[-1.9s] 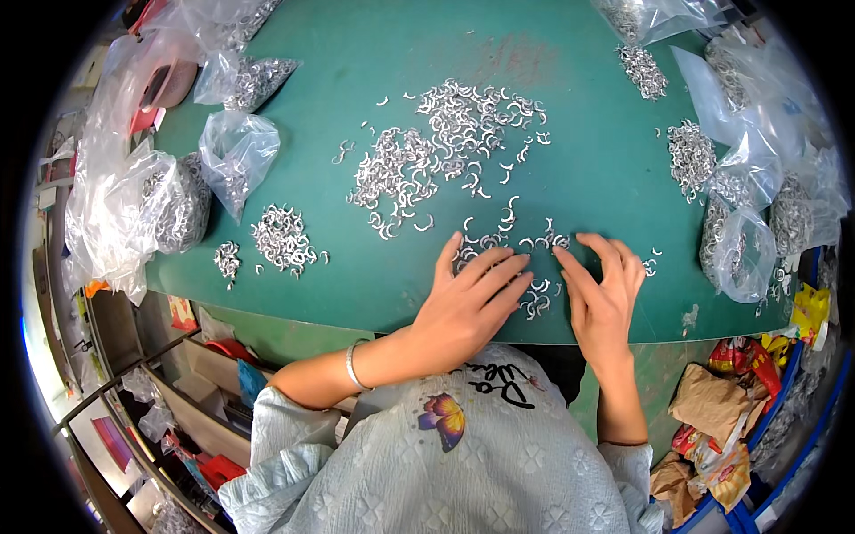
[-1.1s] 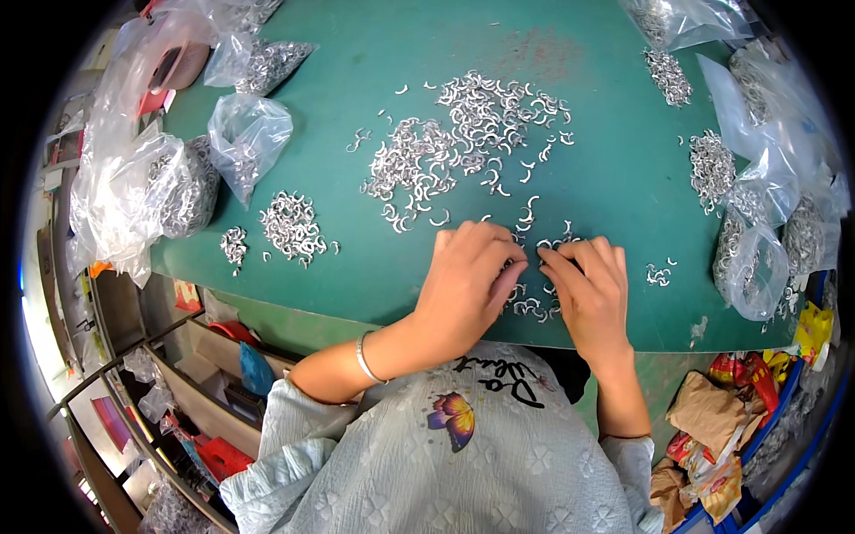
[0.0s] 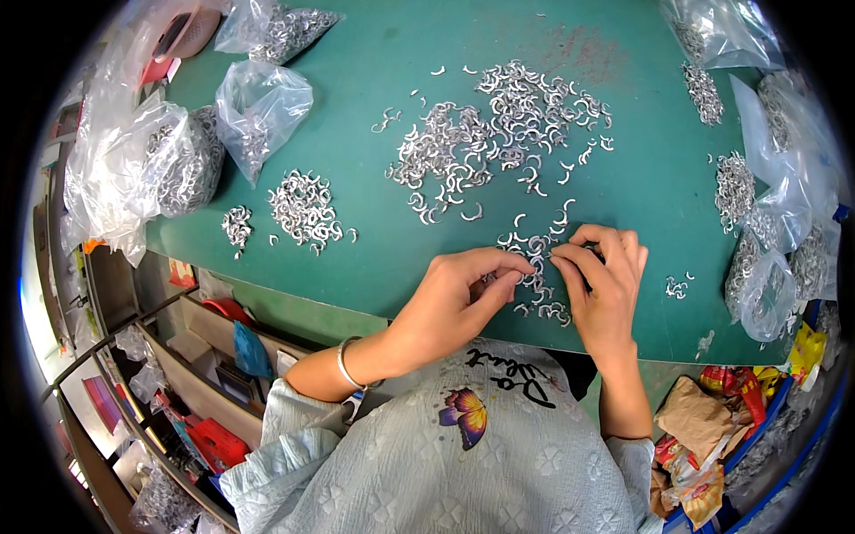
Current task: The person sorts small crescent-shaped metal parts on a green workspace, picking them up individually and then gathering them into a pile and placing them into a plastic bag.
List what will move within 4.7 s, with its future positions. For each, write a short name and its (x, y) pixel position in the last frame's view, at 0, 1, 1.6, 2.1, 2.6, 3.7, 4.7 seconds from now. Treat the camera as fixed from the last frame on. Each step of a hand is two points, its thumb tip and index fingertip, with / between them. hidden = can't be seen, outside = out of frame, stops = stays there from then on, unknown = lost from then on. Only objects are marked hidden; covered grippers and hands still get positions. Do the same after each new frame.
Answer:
left hand: (513, 278)/(524, 269) (508, 266)/(521, 261) (480, 251)/(505, 248) (495, 230)/(509, 224) (500, 242)/(503, 224) (518, 255)/(523, 235) (538, 250)/(536, 239)
right hand: (558, 260)/(562, 249) outside (587, 246)/(590, 221) (550, 293)/(569, 267) (596, 284)/(609, 266) (563, 251)/(568, 238) (596, 251)/(606, 238)

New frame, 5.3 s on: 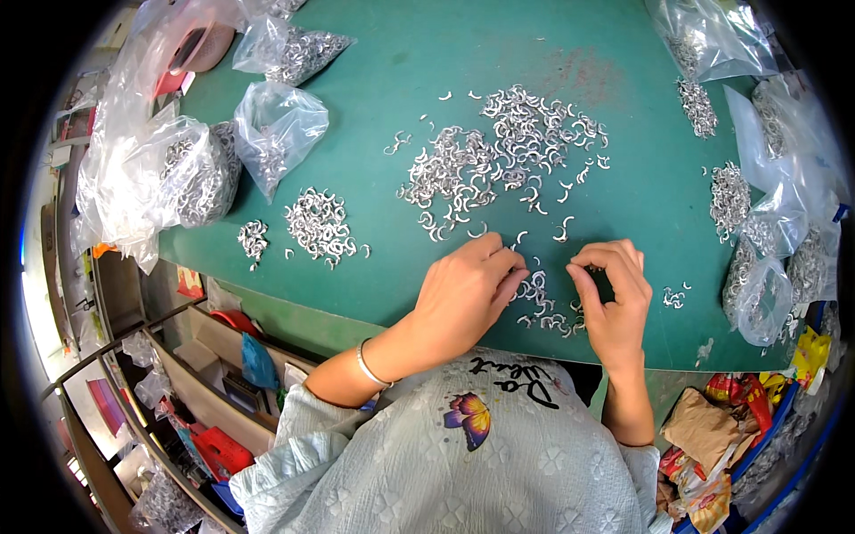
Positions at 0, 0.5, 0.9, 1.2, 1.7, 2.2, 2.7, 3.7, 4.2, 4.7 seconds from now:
bunch of small crescent-shaped metal parts: (540, 294) (535, 295) (540, 300) (531, 283) (532, 282) (527, 280) (515, 278) (530, 280) (544, 293) (516, 279)
left hand: (518, 278)/(519, 262) (520, 266)/(524, 249) (494, 266)/(521, 261) (512, 305)/(518, 283) (498, 291)/(505, 264) (519, 302)/(528, 278) (519, 322)/(522, 312) (511, 304)/(541, 298) (535, 260)/(577, 261) (592, 293)/(640, 273)
right hand: (567, 271)/(575, 264) (549, 268)/(552, 256) (556, 306)/(565, 283) (567, 306)/(573, 284) (572, 292)/(576, 269) (557, 306)/(562, 285) (546, 301)/(550, 293) (566, 247)/(580, 242) (603, 288)/(596, 262) (620, 265)/(593, 245)

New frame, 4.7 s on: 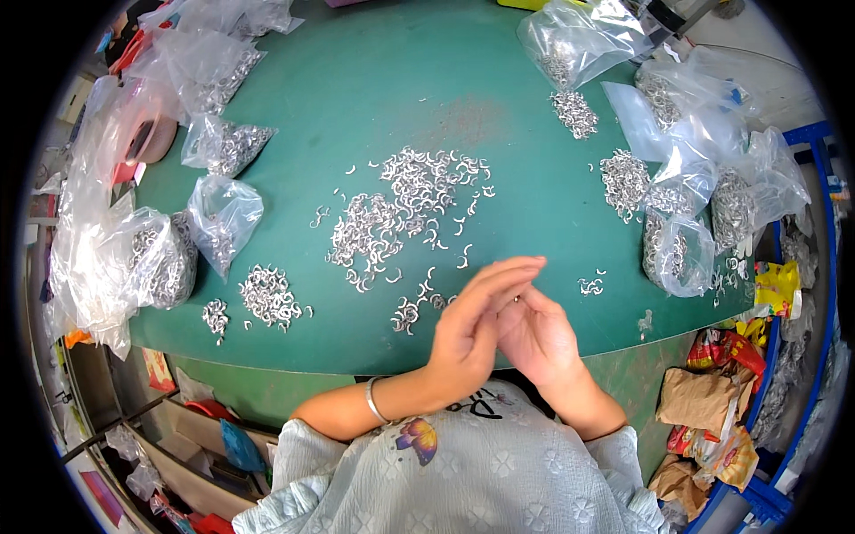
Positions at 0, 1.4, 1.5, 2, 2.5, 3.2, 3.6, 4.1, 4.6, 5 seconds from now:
bunch of small crescent-shaped metal parts: (425, 304) (467, 301) (465, 303) (462, 298) (462, 295) (462, 295) (449, 300) (438, 306) stops
left hand: (495, 300)/(529, 271) (457, 341)/(473, 321) (469, 352)/(485, 332) (490, 348)/(508, 321) (480, 332)/(493, 308) (470, 340)/(485, 318) (488, 332)/(504, 305) (478, 347)/(497, 321) (474, 334)/(490, 310) (473, 331)/(489, 309)
right hand: (525, 273)/(496, 263) (528, 308)/(522, 269) (523, 343)/(516, 299) (528, 310)/(529, 296) (510, 300)/(514, 291) (515, 303)/(514, 292) (552, 289)/(548, 282) (526, 286)/(529, 276) (531, 300)/(535, 291) (537, 303)/(536, 293)

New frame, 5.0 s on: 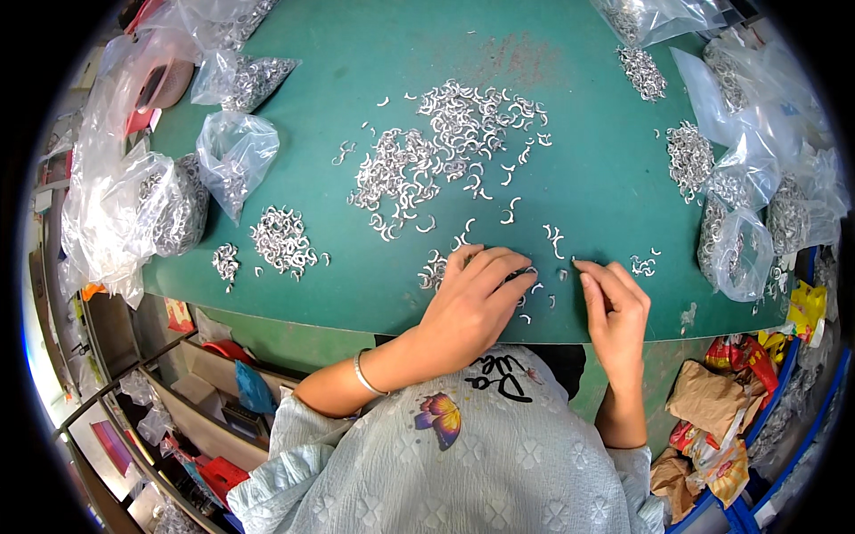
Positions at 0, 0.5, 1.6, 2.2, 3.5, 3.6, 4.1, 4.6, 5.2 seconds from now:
bunch of small crescent-shaped metal parts: (470, 264) (468, 266) (479, 272) (474, 271) (477, 273) (482, 269) (482, 273) (453, 256) (453, 256)
left hand: (510, 297)/(532, 275) (519, 305)/(543, 278) (511, 308)/(536, 292) (511, 310)/(534, 292) (507, 321)/(522, 294) (501, 310)/(515, 286) (504, 305)/(520, 284) (583, 279)/(607, 261) (619, 266)/(629, 262)
right hand: (584, 274)/(584, 263) (578, 285)/(577, 275) (665, 135)/(650, 119) (655, 128)/(646, 108) (589, 300)/(597, 285) (619, 292)/(627, 279) (646, 273)/(651, 263) (636, 267)/(643, 263) (654, 272)/(661, 267)

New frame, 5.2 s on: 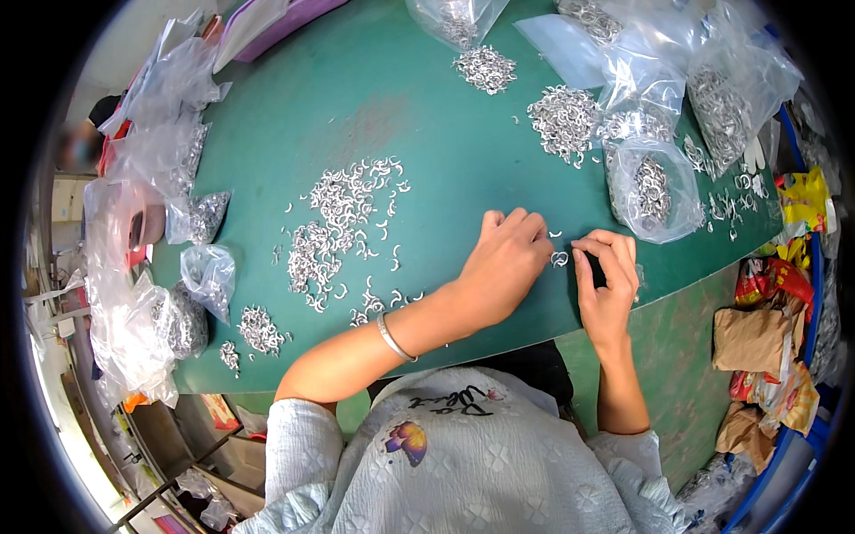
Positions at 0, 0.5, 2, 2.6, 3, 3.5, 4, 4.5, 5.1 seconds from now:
bunch of small crescent-shaped metal parts: (381, 307) (381, 307) (397, 314) (394, 314) (391, 315) (385, 312) (384, 317) (379, 319) (374, 322)
left hand: (538, 262)/(545, 254) (531, 211)/(530, 204) (426, 342)/(427, 323) (434, 341)/(430, 320) (435, 344)/(431, 330) (438, 342)/(437, 325) (433, 362)/(440, 340) (448, 365)/(436, 335) (452, 360)/(442, 346)
right hand: (576, 252)/(578, 244) (577, 253)/(577, 245) (472, 325)/(465, 312) (484, 335)/(480, 308) (482, 328)/(478, 316) (470, 326)/(465, 317) (493, 314)/(488, 306) (454, 336)/(451, 323) (455, 329)/(447, 320)

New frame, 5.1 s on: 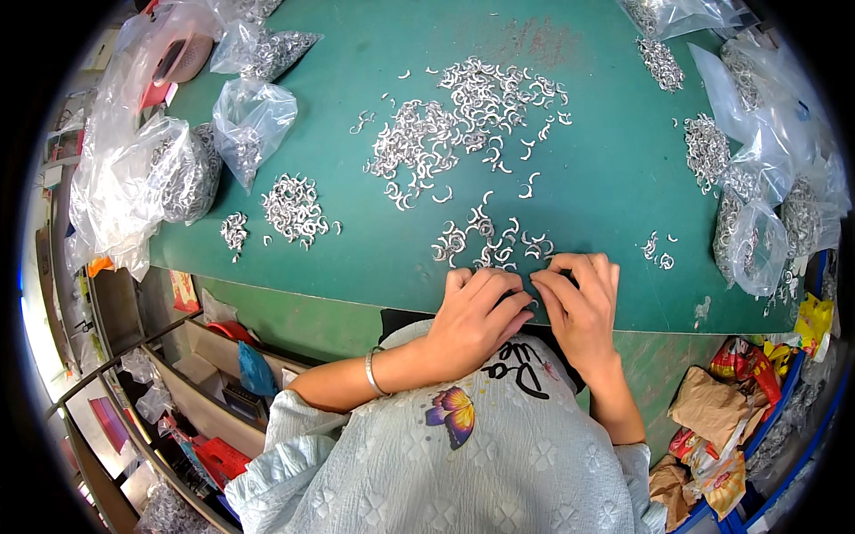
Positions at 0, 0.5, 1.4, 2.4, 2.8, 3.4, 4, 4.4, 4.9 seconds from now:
left hand: (521, 317)/(526, 300) (511, 316)/(527, 299) (499, 310)/(518, 288) (513, 310)/(542, 302) (529, 149)/(547, 131) (521, 43)/(535, 50) (587, 40)/(598, 53) unknown
right hand: (541, 286)/(541, 274) (545, 293)/(538, 277) (546, 287)/(551, 277) (565, 317)/(568, 308) (601, 280)/(600, 275) (619, 266)/(619, 258) (626, 263)/(626, 255) (635, 263)/(635, 256) (623, 279)/(623, 286)

